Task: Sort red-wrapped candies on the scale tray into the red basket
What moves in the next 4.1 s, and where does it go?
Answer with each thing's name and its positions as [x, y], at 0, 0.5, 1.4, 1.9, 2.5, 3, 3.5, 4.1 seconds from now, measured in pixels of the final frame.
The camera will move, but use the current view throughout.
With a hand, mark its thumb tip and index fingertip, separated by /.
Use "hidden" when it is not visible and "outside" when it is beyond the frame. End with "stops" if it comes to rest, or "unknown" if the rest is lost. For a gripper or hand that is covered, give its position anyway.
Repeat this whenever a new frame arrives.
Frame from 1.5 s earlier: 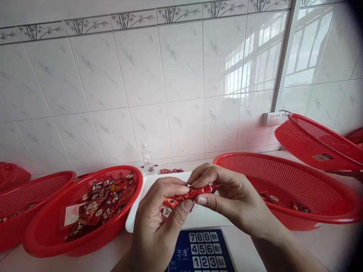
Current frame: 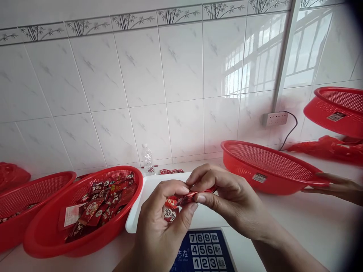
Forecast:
red candy packet with large black lettering: [196, 196] [193, 195] [191, 196] [194, 200] [196, 206] [194, 198] [194, 203] [194, 206]
left hand: [190, 203]/[190, 194] [188, 201]/[191, 186] [190, 200]/[187, 183] [191, 193]/[197, 187] [184, 191]/[196, 207] [195, 196]/[204, 186] [195, 201]/[206, 200] [186, 193]/[200, 200]
right hand: [195, 196]/[198, 202] [195, 192]/[197, 199] [193, 192]/[195, 192] [194, 182]/[201, 192] [194, 183]/[199, 202] [192, 178]/[197, 196] [192, 182]/[196, 204] [193, 185]/[198, 206]

